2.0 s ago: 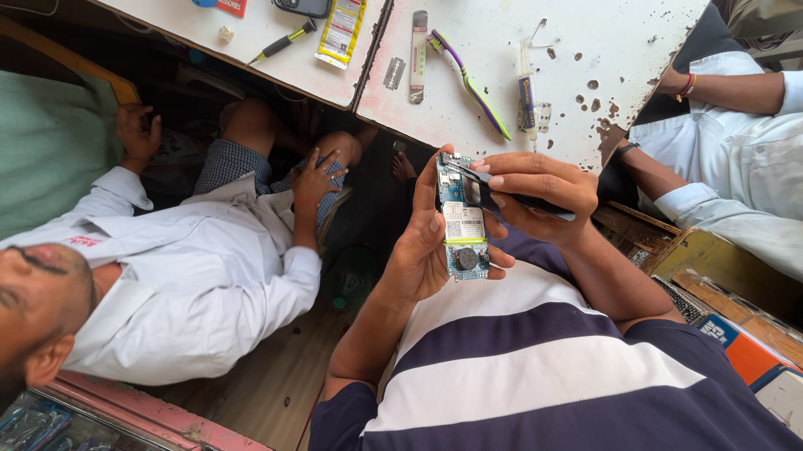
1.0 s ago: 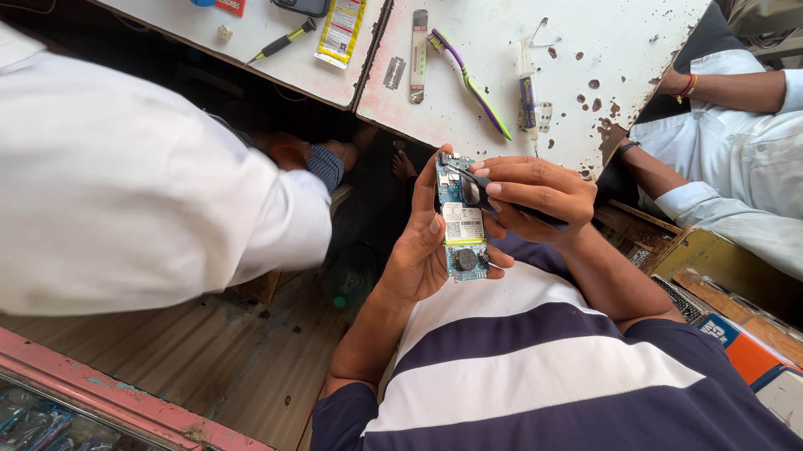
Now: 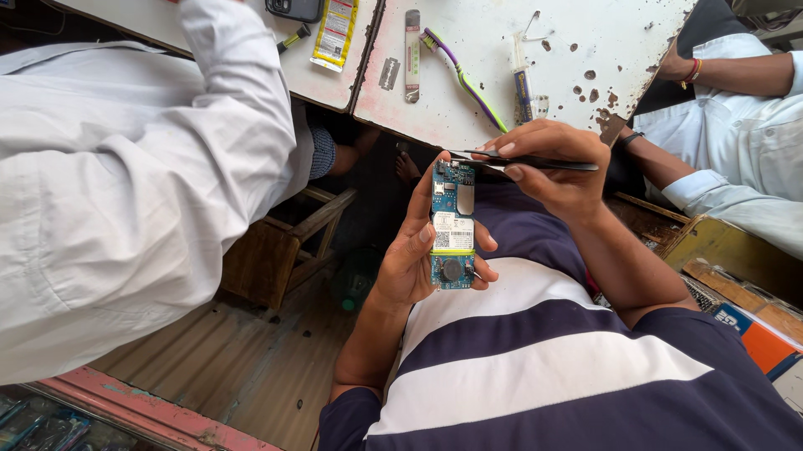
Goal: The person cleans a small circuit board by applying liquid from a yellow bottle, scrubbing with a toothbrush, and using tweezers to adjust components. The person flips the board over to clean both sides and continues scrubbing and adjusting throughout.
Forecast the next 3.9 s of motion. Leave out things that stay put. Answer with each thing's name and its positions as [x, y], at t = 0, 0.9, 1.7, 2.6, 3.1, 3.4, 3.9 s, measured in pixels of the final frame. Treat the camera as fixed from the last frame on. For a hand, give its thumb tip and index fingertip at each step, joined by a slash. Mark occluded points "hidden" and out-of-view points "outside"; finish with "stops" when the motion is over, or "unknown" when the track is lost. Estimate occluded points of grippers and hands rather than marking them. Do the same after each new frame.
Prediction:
small blue phone circuit board: [453, 224] [454, 227] [451, 228] [422, 221] [391, 229] [338, 253] [279, 284]
black tweezers: [524, 162] [525, 160] [525, 160] [500, 49] [461, 20] stops
yellow-green rubber band: [452, 253] [453, 257] [450, 258] [428, 244] [400, 251] [351, 272] [291, 300]
left hand: [426, 220]/[439, 156] [426, 226]/[441, 157] [425, 226]/[443, 158] [403, 222]/[394, 161] [369, 233]/[358, 171] [313, 262]/[300, 199] [248, 293]/[244, 231]
right hand: [509, 165]/[509, 149] [506, 162]/[504, 149] [505, 161]/[503, 148] [495, 66]/[509, 39] [452, 106]/[450, 95] [364, 95]/[360, 89] outside

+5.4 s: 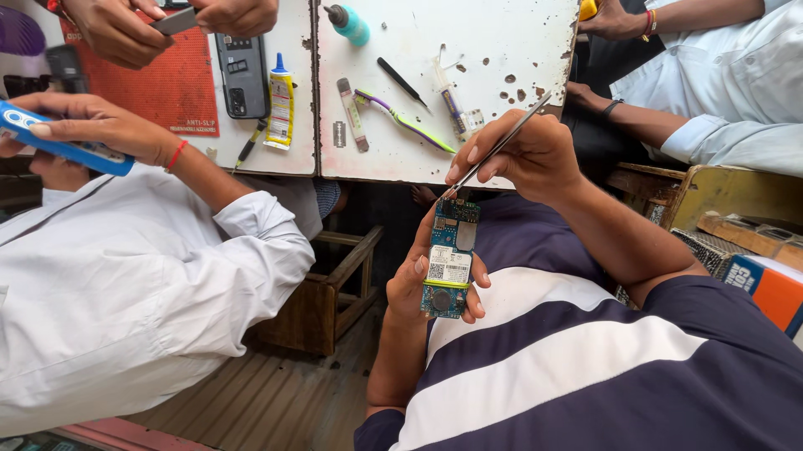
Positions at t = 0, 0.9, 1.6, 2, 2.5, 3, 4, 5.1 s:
small blue phone circuit board: [449, 258] [477, 234] [406, 184] [395, 164] [394, 166] [396, 166] [398, 166] [392, 153]
long silver tweezers: [501, 142] [542, 99] outside [451, 50] [442, 46] [437, 35] [435, 26] outside
yellow-green rubber band: [445, 284] [474, 260] [405, 207] [393, 188] [390, 190] [394, 190] [395, 189] [398, 172]
left hand: [418, 258]/[446, 193] [448, 232]/[471, 171] [371, 175]/[399, 119] [363, 163]/[396, 107] [363, 163]/[397, 108] [369, 163]/[399, 108] [367, 160]/[398, 107] [377, 154]/[373, 104]
right hand: [483, 175]/[478, 158] [526, 127]/[524, 114] [437, 14]/outside [426, 76]/[428, 60] [419, 73]/[421, 57] [420, 52]/[423, 43] [421, 47]/[421, 37] outside

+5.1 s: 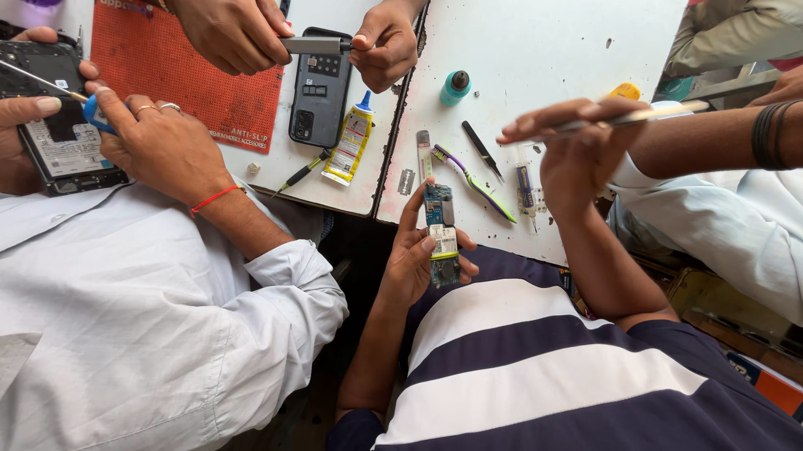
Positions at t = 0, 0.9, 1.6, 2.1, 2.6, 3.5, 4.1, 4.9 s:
small blue phone circuit board: [442, 236] [425, 224] [455, 205] [455, 207] [453, 208] [448, 202] [446, 199] [415, 202]
long silver tweezers: [602, 121] [484, 111] stops
left hand: [430, 237]/[425, 181] [431, 233]/[422, 192] [449, 227]/[443, 180] [453, 226]/[445, 187] [456, 226]/[445, 188] [453, 225]/[434, 187] [447, 224]/[433, 185] [425, 203]/[413, 180]
right hand: [569, 120]/[570, 104] [502, 116]/[504, 100] [478, 190]/[462, 178] [474, 196]/[460, 185] [489, 187]/[474, 177] [511, 209]/[446, 228] [511, 204]/[448, 223] [496, 207]/[462, 202]

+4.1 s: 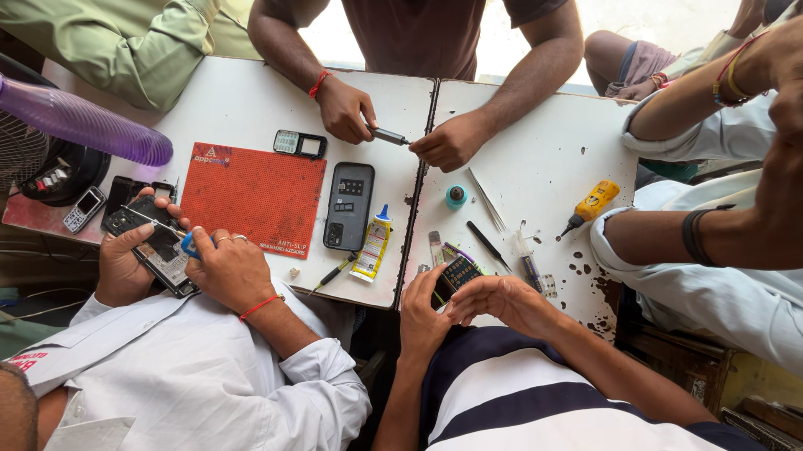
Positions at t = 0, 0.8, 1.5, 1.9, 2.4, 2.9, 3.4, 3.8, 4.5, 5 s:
small blue phone circuit board: [453, 278] [427, 282] [432, 271] [436, 269] [437, 267] [429, 266] [426, 263] [418, 260] [407, 258] [412, 272]
yellow-green rubber band: hidden hidden [440, 291] [443, 289] [446, 286] [441, 282] [438, 275] [427, 270] [418, 265] [426, 281]
left hand: [458, 300]/[442, 265] [435, 282]/[424, 262] [437, 279]/[438, 259] [439, 273]/[443, 256] [439, 270]/[442, 254] [432, 266]/[434, 251] [429, 260]/[430, 249] [411, 255]/[422, 248] [391, 258]/[405, 244] [406, 274]/[408, 253]
right hand: [507, 280]/[456, 300] [495, 283]/[467, 280] [449, 297]/[443, 284] [453, 295]/[451, 284] [462, 287]/[462, 278] [461, 297]/[459, 284] [448, 305]/[451, 297] [458, 290]/[449, 283] [457, 281]/[437, 270] [467, 284]/[453, 276]

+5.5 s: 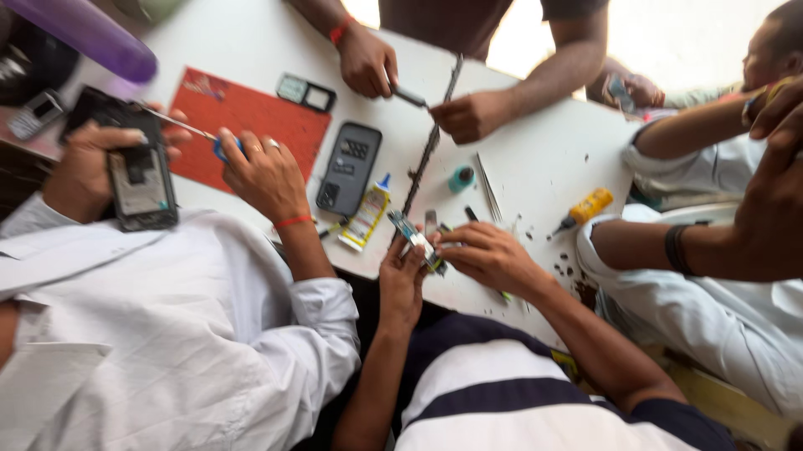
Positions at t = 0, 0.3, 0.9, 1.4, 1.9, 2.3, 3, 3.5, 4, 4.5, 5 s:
small blue phone circuit board: [417, 242] [411, 241] [410, 240] [399, 240] [421, 246] [444, 257] [460, 274] [478, 277] [481, 280] [479, 273] [474, 275]
yellow-green rubber band: [433, 259] [434, 262] [439, 268] [457, 254] [449, 258] [449, 258] [449, 258] [449, 258] [449, 258] [449, 258] hidden
left hand: [418, 244]/[418, 226] [411, 243]/[413, 227] [409, 239]/[412, 225] [400, 241]/[399, 227] [430, 252]/[421, 230] [451, 278]/[437, 235] [458, 281]/[461, 258] [460, 295]/[458, 254] [462, 297]/[459, 255] [460, 287]/[445, 246] [463, 290]/[451, 246]
right hand: [444, 262]/[435, 251] [448, 266]/[444, 257] [448, 277]/[447, 270] [468, 252]/[466, 234] [471, 250]/[465, 232] [485, 243]/[486, 219] [469, 293]/[464, 255] [489, 297]/[484, 260] [485, 300]/[482, 261] [476, 294]/[477, 252] [473, 298]/[470, 261]

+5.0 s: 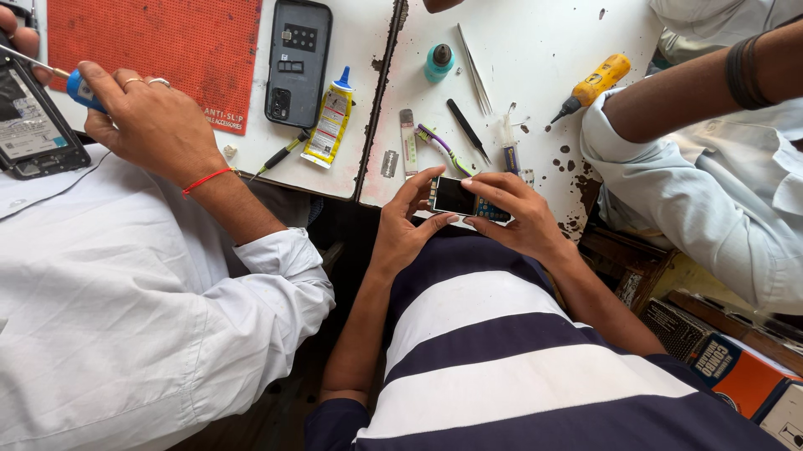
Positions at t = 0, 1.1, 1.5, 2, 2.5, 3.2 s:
small blue phone circuit board: [469, 199] [461, 194] [462, 190] [466, 188] [460, 183] [466, 188]
right hand: [468, 224]/[464, 184] [458, 249]/[438, 197] [466, 217]/[461, 159] [182, 109]/[178, 39] [119, 94]/[117, 40] [469, 223]/[465, 170]

